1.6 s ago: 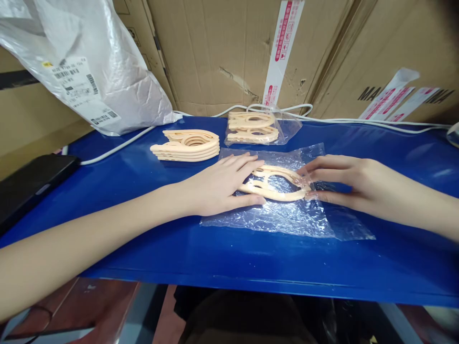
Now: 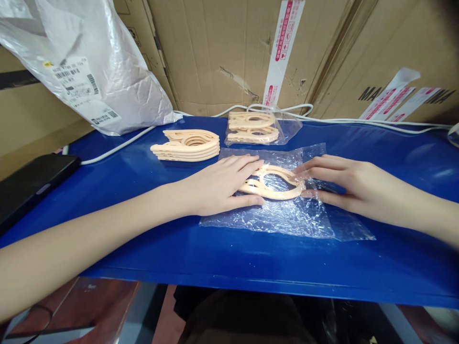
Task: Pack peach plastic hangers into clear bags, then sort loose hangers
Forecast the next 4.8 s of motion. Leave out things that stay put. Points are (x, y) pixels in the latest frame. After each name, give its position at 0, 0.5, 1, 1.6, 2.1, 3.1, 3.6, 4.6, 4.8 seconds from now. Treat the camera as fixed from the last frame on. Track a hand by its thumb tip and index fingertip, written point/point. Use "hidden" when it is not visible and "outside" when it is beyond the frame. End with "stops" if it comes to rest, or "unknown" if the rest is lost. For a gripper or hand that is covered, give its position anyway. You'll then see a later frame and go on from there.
peach folding hanger: (187, 140) (187, 140) (187, 140) (193, 142) (204, 138) (252, 191) (259, 195) (284, 183) (283, 183)
left hand: (267, 203)/(265, 163) (266, 199)/(264, 163) (236, 158)/(223, 130) (208, 149)/(213, 132) (226, 153)/(224, 128) (272, 208)/(276, 167) (279, 216)/(286, 167) (270, 212)/(277, 161) (270, 213)/(277, 161)
right hand: (308, 196)/(291, 184) (307, 198)/(290, 182) (308, 197)/(290, 183) (308, 197)/(291, 181) (310, 196)/(292, 180) (313, 222)/(289, 207) (312, 221)/(283, 203) (315, 177)/(310, 169) (315, 179)/(309, 170)

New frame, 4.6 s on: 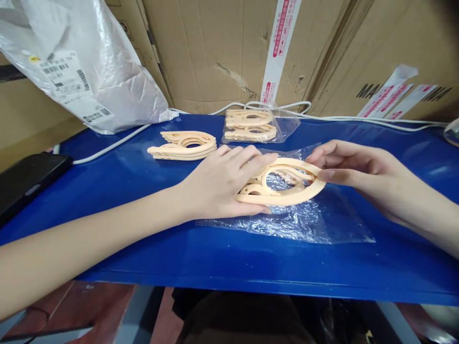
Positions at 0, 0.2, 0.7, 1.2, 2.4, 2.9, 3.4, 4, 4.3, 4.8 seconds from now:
peach folding hanger: (280, 178) (280, 178) (280, 178) (280, 178) (280, 178) (280, 178) (280, 178) (265, 182) (264, 181) (261, 180)
peach folding hanger: (281, 182) (280, 182) (284, 182) (282, 182) (358, 154) hidden hidden (356, 158) (347, 172) (342, 169)
left hand: (268, 211)/(275, 159) (268, 213)/(275, 159) (272, 222)/(276, 154) (272, 215)/(275, 157) (266, 201)/(271, 141) (267, 200)/(270, 152) (264, 198)/(270, 156) (263, 196)/(268, 159) (263, 196)/(268, 159) (263, 192)/(256, 178)
right hand: (314, 175)/(308, 167) (313, 177)/(307, 168) (314, 179)/(325, 167) (301, 215)/(285, 169) (357, 171)/(342, 130) unknown

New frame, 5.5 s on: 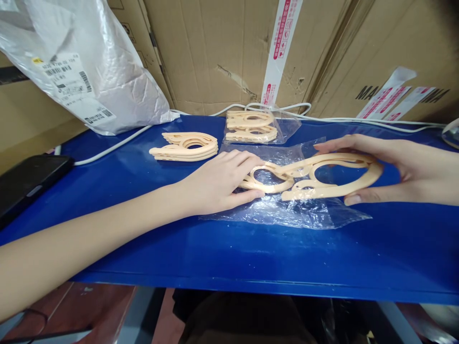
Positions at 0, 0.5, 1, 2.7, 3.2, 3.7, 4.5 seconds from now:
peach folding hanger: (261, 178) (261, 176) (260, 177) (264, 183) (267, 192) (270, 192) (279, 172)
peach folding hanger: (331, 177) (332, 187) (334, 191) (353, 200) (381, 214) (374, 221) (356, 205)
clear plastic bag: (280, 187) (280, 188) (279, 186) (280, 189) (286, 202) (289, 208) (298, 201)
left hand: (261, 194)/(265, 167) (262, 194)/(264, 167) (260, 190)/(269, 171) (260, 188)/(265, 163) (268, 212)/(264, 168) (266, 216)/(265, 159) (262, 203)/(260, 189)
right hand: (348, 197)/(319, 150) (354, 206)/(321, 161) (357, 213)/(320, 168) (383, 220)/(335, 163) (429, 234)/(354, 176) (419, 233)/(344, 180) (390, 223)/(335, 175)

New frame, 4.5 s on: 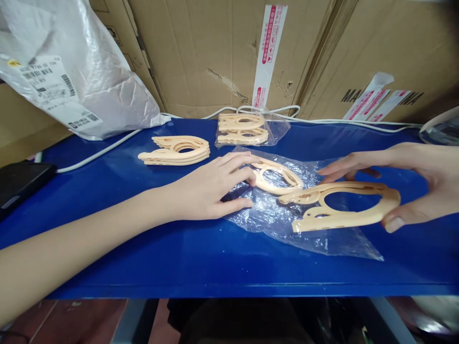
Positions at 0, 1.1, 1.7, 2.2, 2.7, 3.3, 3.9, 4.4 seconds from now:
peach folding hanger: (270, 175) (268, 170) (268, 172) (262, 169) (260, 170) (256, 169) stops
peach folding hanger: (341, 205) (296, 212) (276, 216) (272, 210) (270, 208) (265, 207) stops
clear plastic bag: (288, 203) (283, 202) (284, 203) (281, 201) (280, 201) (278, 202) stops
left hand: (253, 206)/(252, 191) (274, 242)/(265, 178) (269, 242)/(272, 180) (268, 240)/(268, 179) (269, 238)/(267, 176) unknown
right hand: (372, 221)/(322, 176) (325, 234)/(291, 183) (315, 221)/(284, 182) (311, 220)/(282, 167) (307, 215)/(284, 164) (298, 214)/(278, 165) stops

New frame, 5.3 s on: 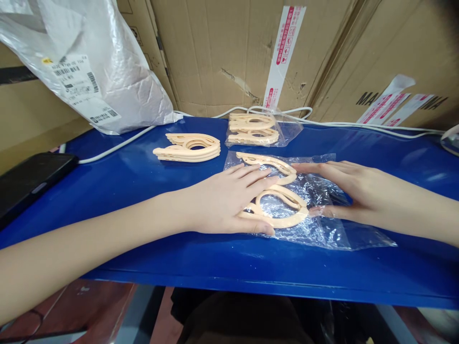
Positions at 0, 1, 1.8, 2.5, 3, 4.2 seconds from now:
peach folding hanger: (189, 145) hidden (192, 145) (202, 133) (286, 189) (306, 190)
left hand: (274, 234)/(281, 179) (259, 149)/(245, 99) (210, 148)/(185, 144) (214, 142)/(195, 125) (262, 201)/(268, 164) (284, 224)/(289, 158)
right hand: (313, 213)/(292, 170) (314, 197)/(294, 171) (315, 197)/(295, 170) (316, 198)/(296, 170) (345, 175)/(315, 169) (338, 173)/(329, 170)

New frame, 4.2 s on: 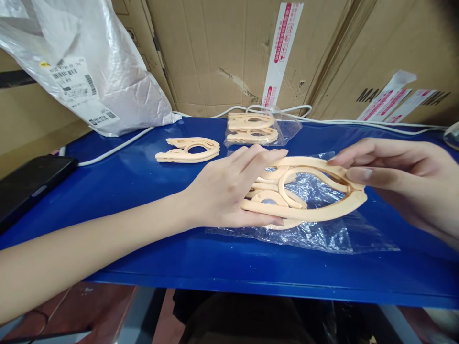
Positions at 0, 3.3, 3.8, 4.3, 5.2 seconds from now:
peach folding hanger: (305, 189) hidden (302, 177) (291, 182) (278, 179)
left hand: (283, 224)/(287, 157) (273, 210)/(271, 172) (271, 208)/(274, 169) (272, 209)/(275, 171) (268, 206)/(279, 174)

